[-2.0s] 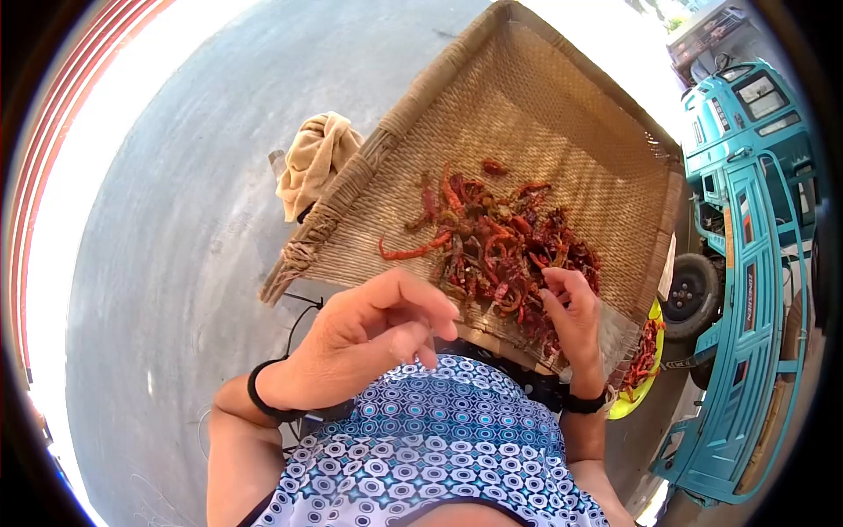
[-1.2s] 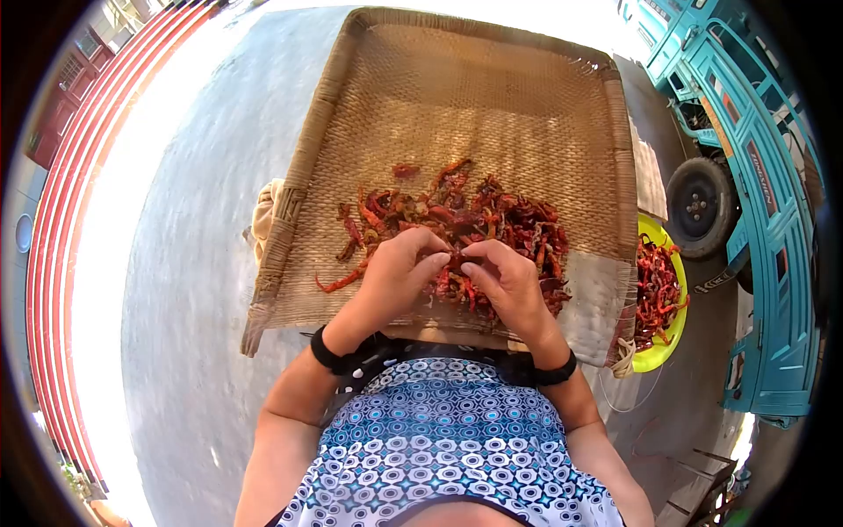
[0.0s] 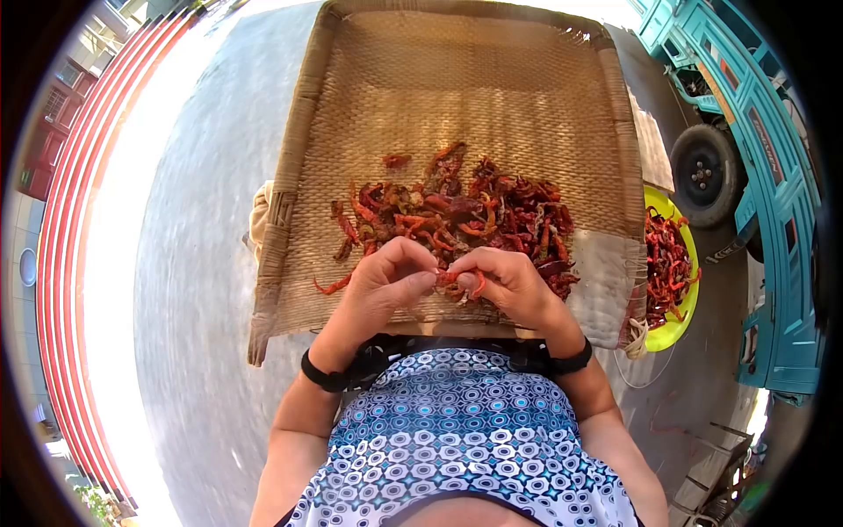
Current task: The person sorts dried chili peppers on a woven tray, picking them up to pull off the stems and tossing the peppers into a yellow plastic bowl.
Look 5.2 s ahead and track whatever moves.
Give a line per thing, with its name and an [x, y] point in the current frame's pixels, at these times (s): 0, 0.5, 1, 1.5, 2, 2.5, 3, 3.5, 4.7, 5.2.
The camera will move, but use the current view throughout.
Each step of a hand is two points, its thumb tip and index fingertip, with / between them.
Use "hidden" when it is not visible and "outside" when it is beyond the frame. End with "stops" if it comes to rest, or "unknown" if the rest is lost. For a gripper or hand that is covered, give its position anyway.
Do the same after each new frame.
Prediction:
curved red chili pepper: [461, 278] [680, 232] hidden hidden hidden hidden hidden hidden hidden hidden
dark red chili pepper: [461, 208] [458, 206] [481, 230] [581, 249] hidden hidden hidden hidden hidden hidden
left hand: [434, 277]/[432, 265] [457, 221]/[453, 203] [458, 234]/[456, 219] [441, 227]/[438, 203] [433, 202]/[434, 193] [465, 254]/[463, 230] [459, 259]/[468, 259] [367, 228]/[371, 213] [395, 254]/[407, 239] [444, 276]/[444, 264]
right hand: [461, 282]/[450, 271] [680, 243]/[673, 228] [501, 251]/[507, 215] [595, 235]/[584, 228] [613, 239]/[599, 227] [477, 257]/[476, 242] [496, 257]/[494, 261] [675, 251]/[664, 236] [678, 256]/[669, 243] [487, 276]/[486, 256]

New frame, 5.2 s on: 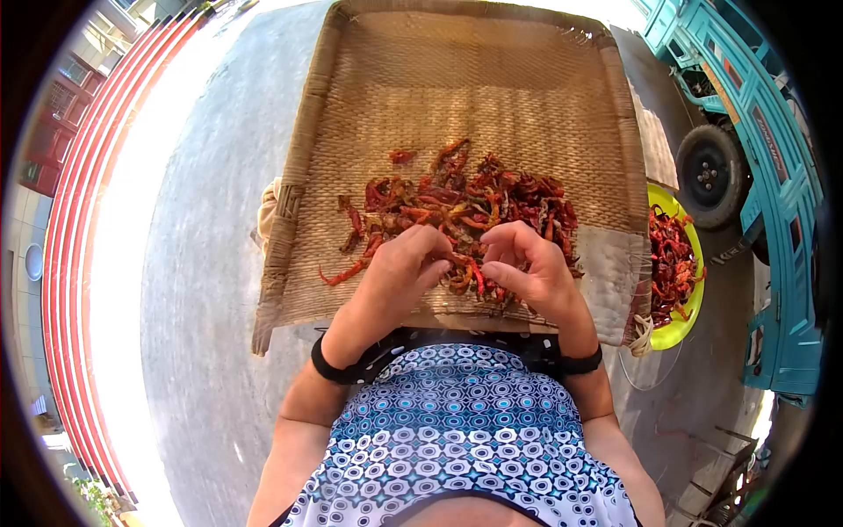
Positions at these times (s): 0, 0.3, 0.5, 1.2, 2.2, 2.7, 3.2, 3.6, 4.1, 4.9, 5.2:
red chili pepper: [458, 260] [475, 269] [576, 234] hidden hidden hidden hidden hidden hidden hidden hidden
left hand: [447, 264]/[447, 252] [466, 286]/[466, 269] [436, 248]/[437, 224] [451, 241]/[452, 230] [425, 273]/[428, 258] [399, 264]/[390, 237] [304, 217]/[259, 197] [304, 229]/[267, 196] [464, 247]/[473, 214] [458, 333]/[468, 330] [447, 327]/[453, 323]
right hand: [489, 264]/[488, 245] [489, 268]/[486, 267] [595, 234]/[587, 235] [499, 247]/[499, 238] [532, 285]/[537, 282] [585, 254]/[604, 240] [658, 235]/[652, 231] [654, 240]/[654, 238] [553, 217]/[559, 201] [528, 249]/[533, 235] [526, 245]/[530, 235]

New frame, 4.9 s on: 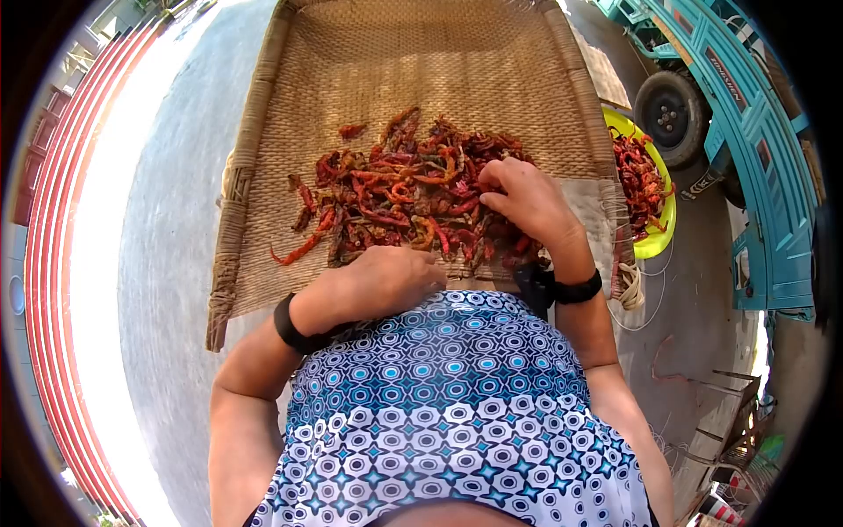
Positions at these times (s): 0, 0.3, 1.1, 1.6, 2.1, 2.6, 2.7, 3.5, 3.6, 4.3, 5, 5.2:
red chili pepper: hidden hidden [463, 186] [639, 138] hidden hidden hidden hidden hidden hidden hidden hidden
slender orange chili pepper: hidden hidden hidden hidden hidden [513, 147] [570, 125] hidden hidden hidden hidden hidden
slender orange chili pepper: hidden hidden hidden hidden hidden hidden hidden [467, 180] [468, 179] [484, 147] hidden hidden
left hand: [429, 291]/[439, 286] [417, 285]/[422, 281] [448, 169]/[443, 178] [431, 180]/[431, 166] [450, 177]/[452, 167] [442, 178]/[435, 168] [443, 178]/[435, 168] [448, 176]/[451, 168] [448, 176]/[452, 166] [433, 167]/[432, 152] [454, 211]/[449, 200] [452, 201]/[450, 191]
right hand: [487, 197]/[491, 183] [485, 194]/[488, 183] [474, 185]/[473, 180] [648, 154]/[635, 143] [484, 179]/[483, 159] [545, 156]/[540, 154] [601, 148]/[592, 144] [482, 185]/[476, 183] [486, 181]/[483, 178] [501, 167]/[490, 169] [502, 171]/[500, 166] [481, 183]/[485, 175]

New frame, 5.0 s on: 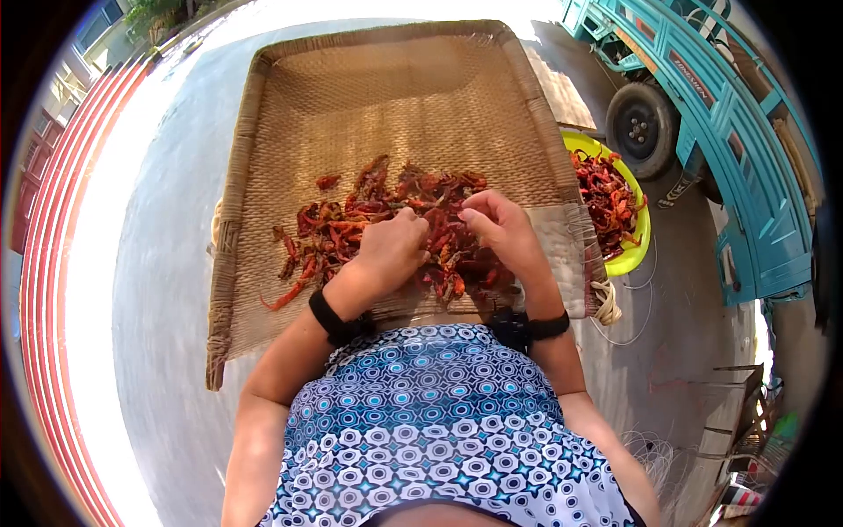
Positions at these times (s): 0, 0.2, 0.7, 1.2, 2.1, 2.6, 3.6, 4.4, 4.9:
left hand: [425, 252]/[420, 243] [422, 244]/[419, 235] [414, 220]/[416, 206] [407, 223]/[405, 213] [376, 222]/[381, 209] [401, 219]/[400, 214] [383, 222]/[387, 220] [409, 206]/[407, 208] [410, 207]/[410, 199]
right hand: [466, 211]/[465, 207] [447, 225]/[452, 216] [464, 206]/[461, 210] [494, 195]/[488, 193] [587, 181]/[573, 172] [439, 220]/[438, 215] [456, 197]/[449, 187] [439, 217]/[438, 218] [515, 171]/[507, 167]

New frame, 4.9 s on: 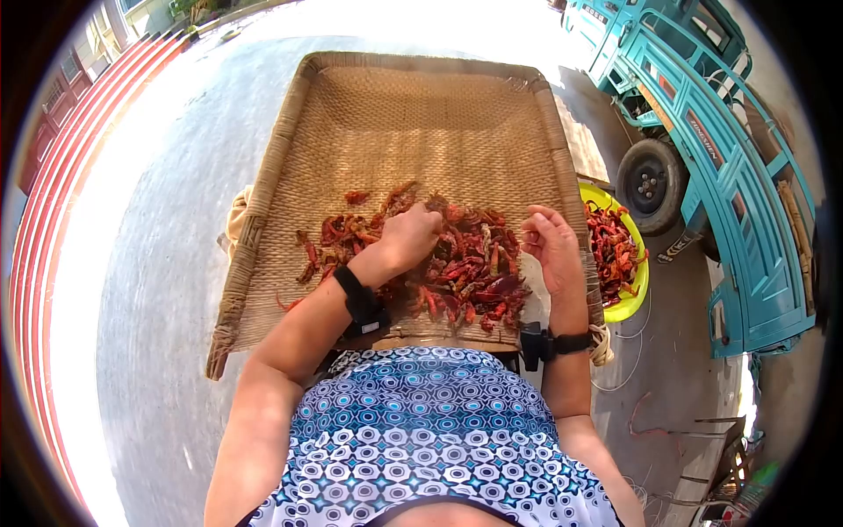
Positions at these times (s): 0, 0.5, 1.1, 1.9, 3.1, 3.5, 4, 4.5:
pale red chili pepper: hidden [457, 214] [454, 226] [451, 245] [473, 240] [485, 258] [600, 226] hidden
left hand: [435, 235]/[435, 227] [455, 219]/[456, 218] [448, 210]/[454, 212] [462, 220]/[458, 224] [454, 238]/[452, 241] [472, 255]/[468, 260] [465, 244]/[464, 245] [464, 247]/[462, 242]
right hand: [538, 215]/[531, 210] [459, 244]/[458, 231] [459, 247]/[455, 244] [459, 252]/[455, 250] [505, 241]/[496, 238] [512, 237]/[502, 232] [608, 225]/[597, 216] [494, 246]/[489, 250]

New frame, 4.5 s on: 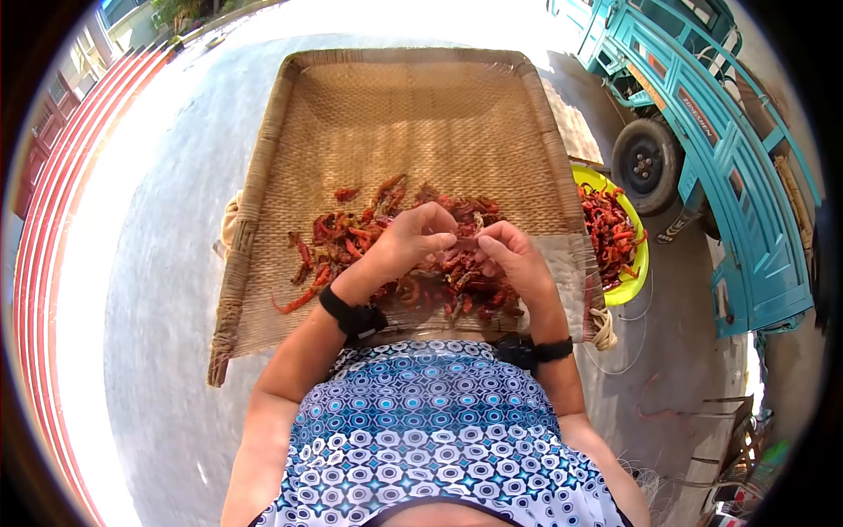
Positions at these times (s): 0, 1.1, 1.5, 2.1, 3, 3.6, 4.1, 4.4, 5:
dark red chili pepper: hidden hidden hidden hidden hidden [461, 254] [514, 230] hidden hidden
left hand: [454, 238]/[452, 232] [463, 248]/[463, 246] [461, 264]/[466, 255] [471, 263]/[475, 252] [457, 304]/[471, 287] [466, 239]/[462, 240] [454, 254]/[452, 248] [438, 270]/[439, 258] [457, 244]/[451, 243]
right hand: [485, 235]/[480, 239] [470, 260]/[469, 252] [577, 211]/[575, 207] [502, 266]/[505, 259] [507, 241]/[503, 232] [463, 268]/[458, 272] [525, 225]/[513, 232] [544, 224]/[534, 220] [460, 265]/[462, 256]

